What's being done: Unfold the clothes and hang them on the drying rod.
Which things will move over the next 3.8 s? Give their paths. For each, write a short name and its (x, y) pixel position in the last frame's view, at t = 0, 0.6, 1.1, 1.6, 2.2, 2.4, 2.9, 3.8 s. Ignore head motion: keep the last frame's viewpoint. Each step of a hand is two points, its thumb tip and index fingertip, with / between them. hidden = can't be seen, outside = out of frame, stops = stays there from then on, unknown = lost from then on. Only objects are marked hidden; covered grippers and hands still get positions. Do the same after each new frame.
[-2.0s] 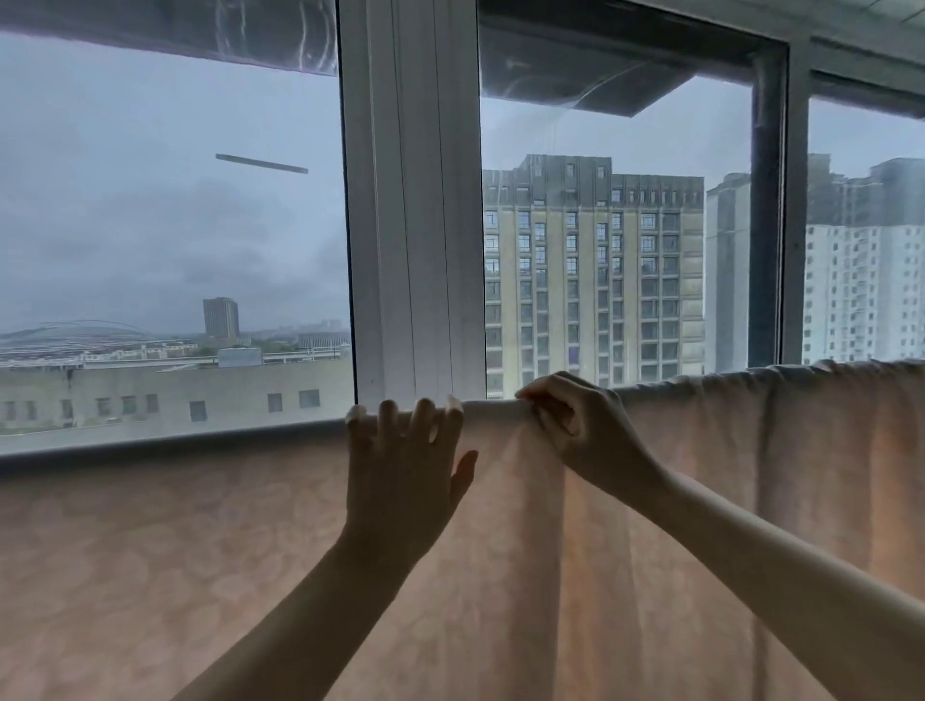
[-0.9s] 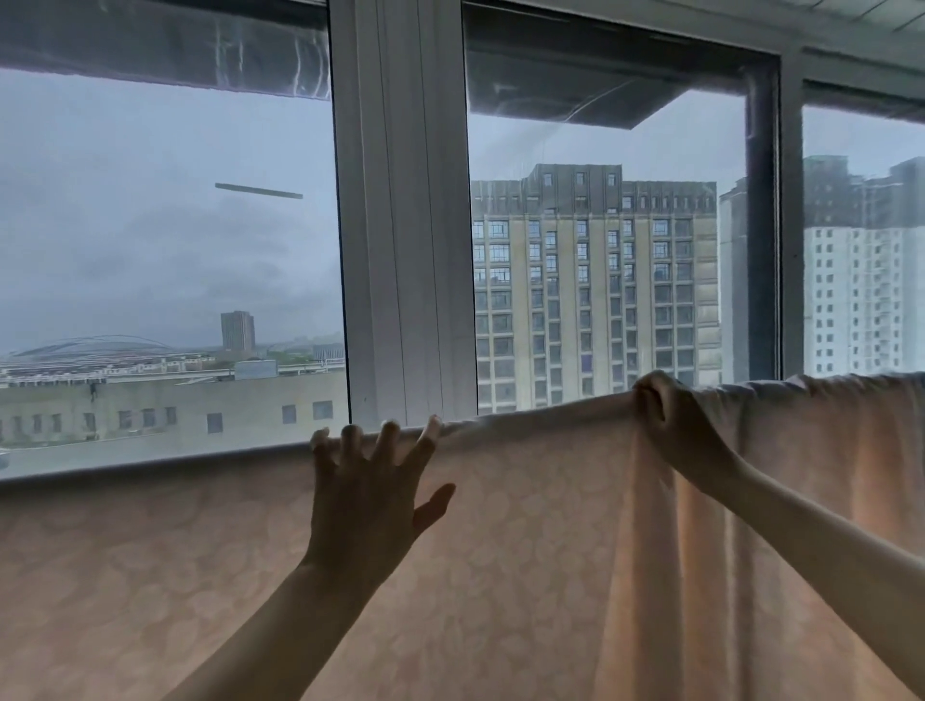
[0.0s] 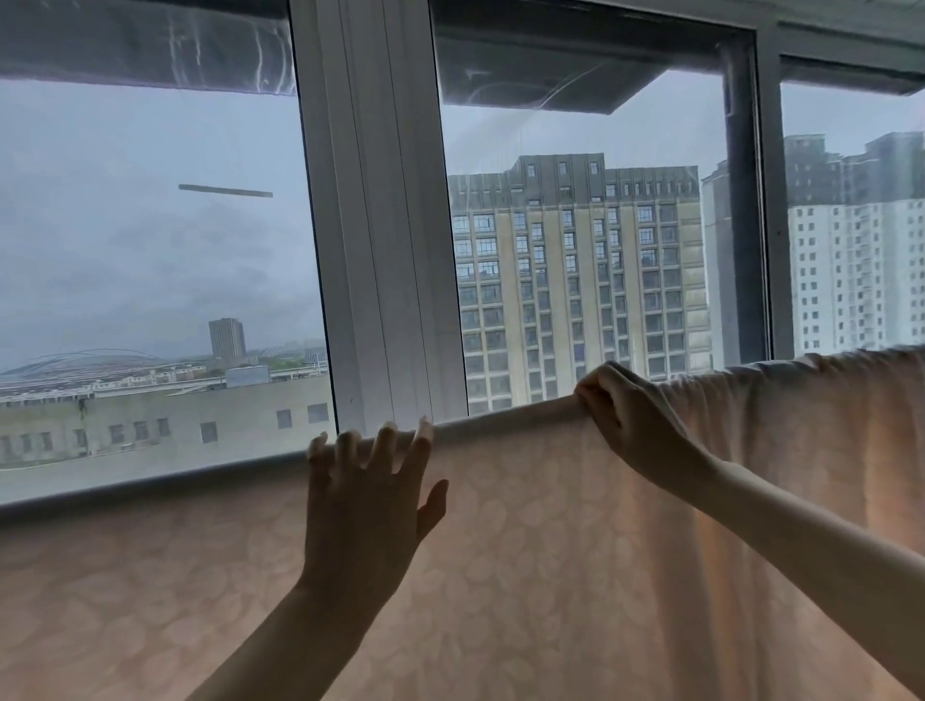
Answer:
pink leaf-patterned sheet: (477, 567) (556, 569) (587, 552) (609, 552) (606, 544) (610, 541) (621, 534) (627, 537)
left hand: (440, 482)/(409, 430) (557, 461)/(525, 415) (563, 456)/(538, 413) (628, 437)/(588, 409) (606, 438)/(573, 403) (614, 440)/(580, 402) (618, 440)/(584, 400) (620, 444)/(584, 396)
right hand: (579, 394)/(580, 401) (621, 399)/(612, 392) (644, 383)/(639, 383) (660, 384)/(656, 381) (665, 360)/(659, 367) (691, 362)/(688, 365) (669, 370)/(649, 361) (685, 372)/(661, 373)

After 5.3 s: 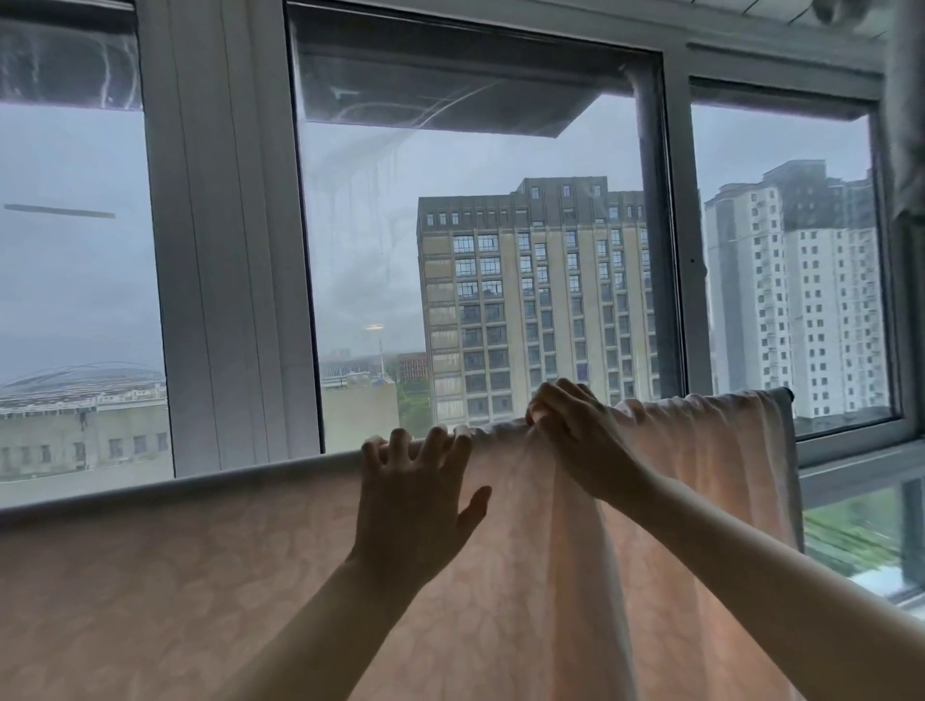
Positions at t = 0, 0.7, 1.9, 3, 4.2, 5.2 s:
pink leaf-patterned sheet: (441, 600) (452, 601) (520, 586) (511, 576) (582, 550) (582, 535)
left hand: (483, 491)/(452, 445) (481, 482)/(444, 441) (505, 466)/(462, 447) (490, 464)/(460, 448) (584, 456)/(549, 414) (596, 441)/(552, 419)
right hand: (533, 408)/(532, 423) (520, 411)/(516, 409) (540, 413)/(538, 407) (556, 407)/(546, 405) (653, 400)/(635, 414) (633, 393)/(645, 411)

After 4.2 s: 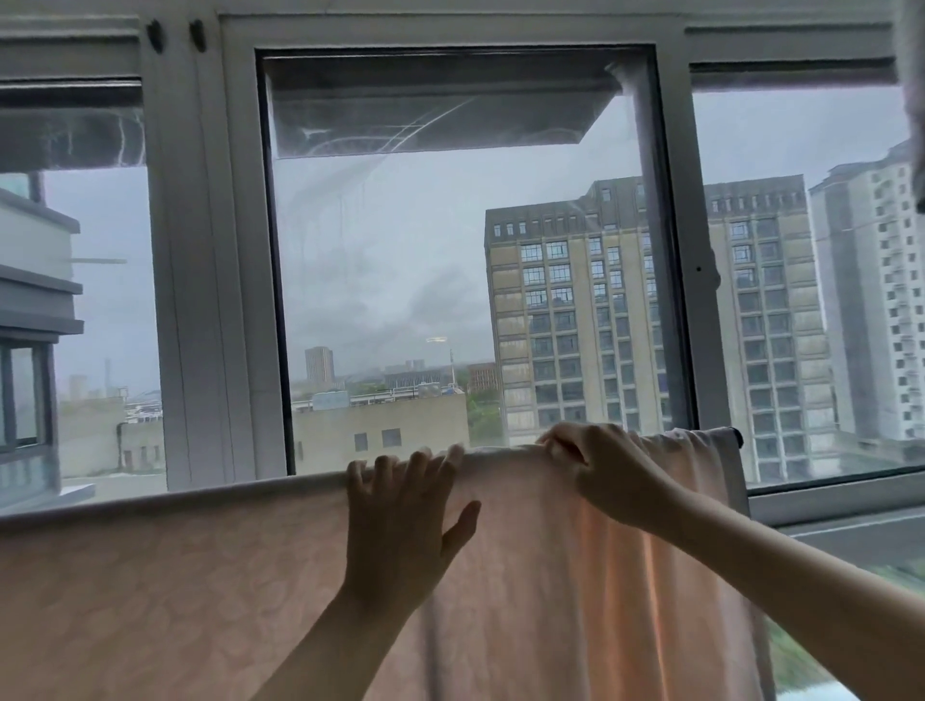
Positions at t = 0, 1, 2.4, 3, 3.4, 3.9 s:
pink leaf-patterned sheet: (448, 607) (466, 588) (505, 585) (505, 554) (499, 553) (487, 553)
left hand: (471, 501)/(445, 452) (487, 484)/(455, 457) (529, 483)/(495, 464) (616, 479)/(578, 443) (600, 476)/(563, 445) (595, 463)/(563, 441)
right hand: (550, 441)/(541, 454) (555, 429)/(571, 449) (621, 423)/(613, 421) (646, 431)/(620, 416) (643, 442)/(622, 407) (641, 423)/(634, 421)

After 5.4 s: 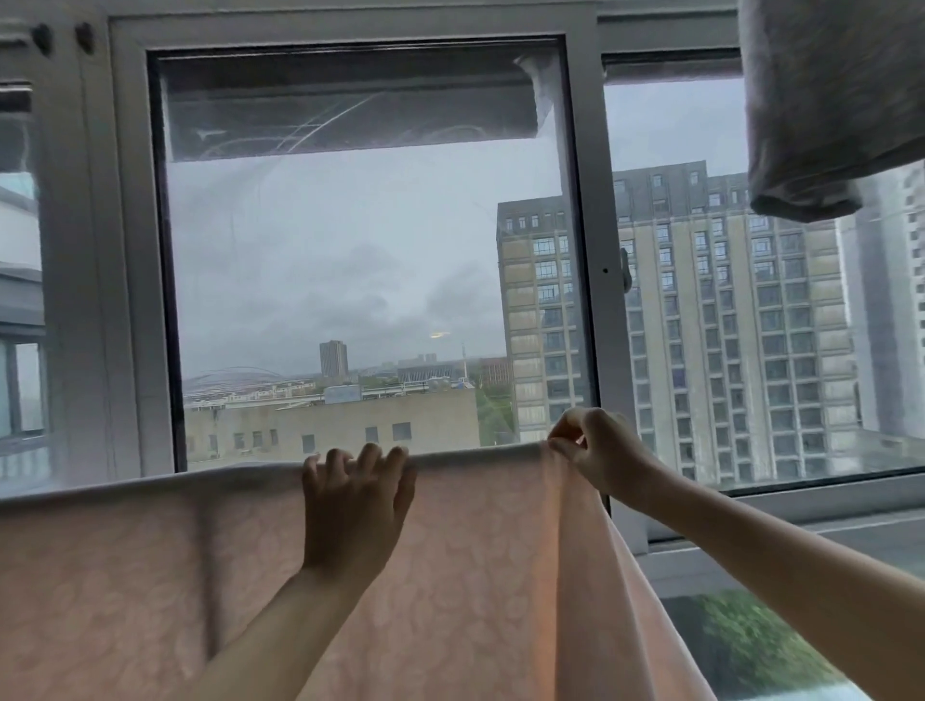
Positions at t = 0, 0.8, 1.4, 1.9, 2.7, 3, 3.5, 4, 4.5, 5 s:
pink leaf-patterned sheet: (383, 607) (398, 590) (423, 552) (400, 610) (321, 694) (299, 700) (285, 686) (280, 663) (235, 691) (202, 673)
left hand: (407, 467)/(395, 470) (480, 435)/(476, 440) (478, 403)/(475, 410) (462, 432)/(453, 441) (387, 442)/(395, 439) (357, 463)/(338, 446) (293, 445)/(290, 480) (281, 480)/(294, 513) (258, 497)/(272, 526) (189, 458)/(196, 507)
right hand: (551, 441)/(548, 438) (551, 451)/(551, 455) (543, 405)/(545, 404) (524, 437)/(524, 444) (513, 408)/(513, 418) (500, 433)/(498, 439) (432, 462)/(426, 462) (398, 481)/(382, 456) (303, 507)/(255, 462) (341, 512)/(290, 487)

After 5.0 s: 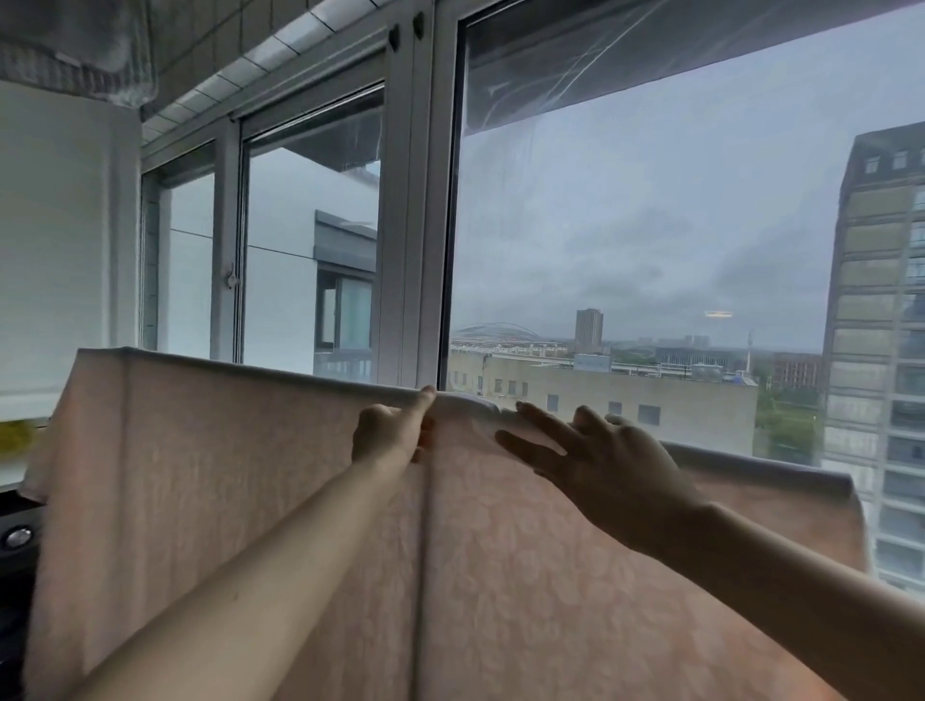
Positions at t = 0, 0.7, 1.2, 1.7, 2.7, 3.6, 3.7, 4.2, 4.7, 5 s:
pink leaf-patterned sheet: (412, 564) (393, 557) (386, 540) (391, 525) (346, 526) (335, 516) (330, 518) (318, 517) (315, 517) (324, 510)
left hand: (430, 380)/(431, 424) (423, 423)/(422, 449) (406, 428)/(412, 451) (380, 380)/(381, 417) (349, 426)/(351, 450) (321, 413)/(313, 434) (317, 413)/(309, 434) (314, 418)/(313, 438) (304, 393)/(307, 419) (300, 392)/(297, 412)
right hand: (552, 474)/(506, 431) (539, 467)/(495, 424) (442, 442)/(402, 396) (463, 447)/(420, 420) (418, 457)/(389, 407) (429, 454)/(386, 410) (418, 459)/(382, 402) (353, 437)/(319, 403) (361, 447)/(331, 414) (355, 459)/(325, 424)

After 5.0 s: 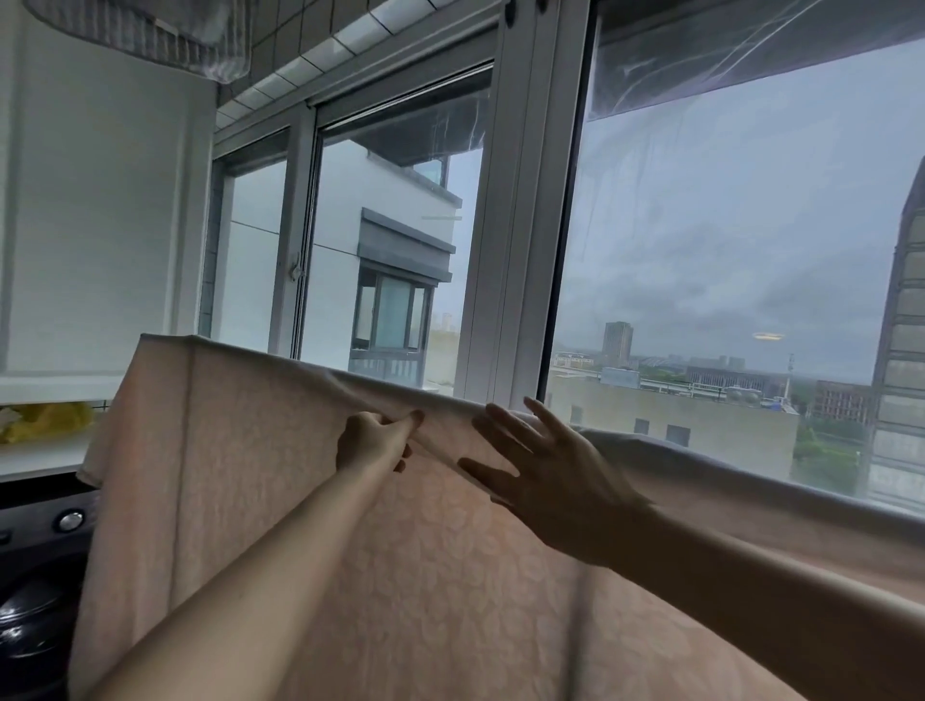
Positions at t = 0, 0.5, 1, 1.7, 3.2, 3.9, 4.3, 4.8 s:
pink leaf-patterned sheet: (455, 564) (432, 549) (375, 538) (368, 527) (330, 498) (325, 496) (327, 489) (303, 488)
left hand: (419, 408)/(412, 432) (392, 401)/(389, 433) (397, 412)/(393, 443) (363, 377)/(360, 404) (329, 377)/(326, 404) (322, 395)/(321, 417) (311, 368)/(310, 407) (320, 365)/(310, 390)
right hand: (497, 502)/(460, 454) (504, 476)/(458, 424) (436, 444)/(403, 390) (453, 464)/(413, 417) (390, 446)/(361, 403) (361, 416)/(325, 379) (355, 427)/(319, 396) (372, 432)/(337, 393)

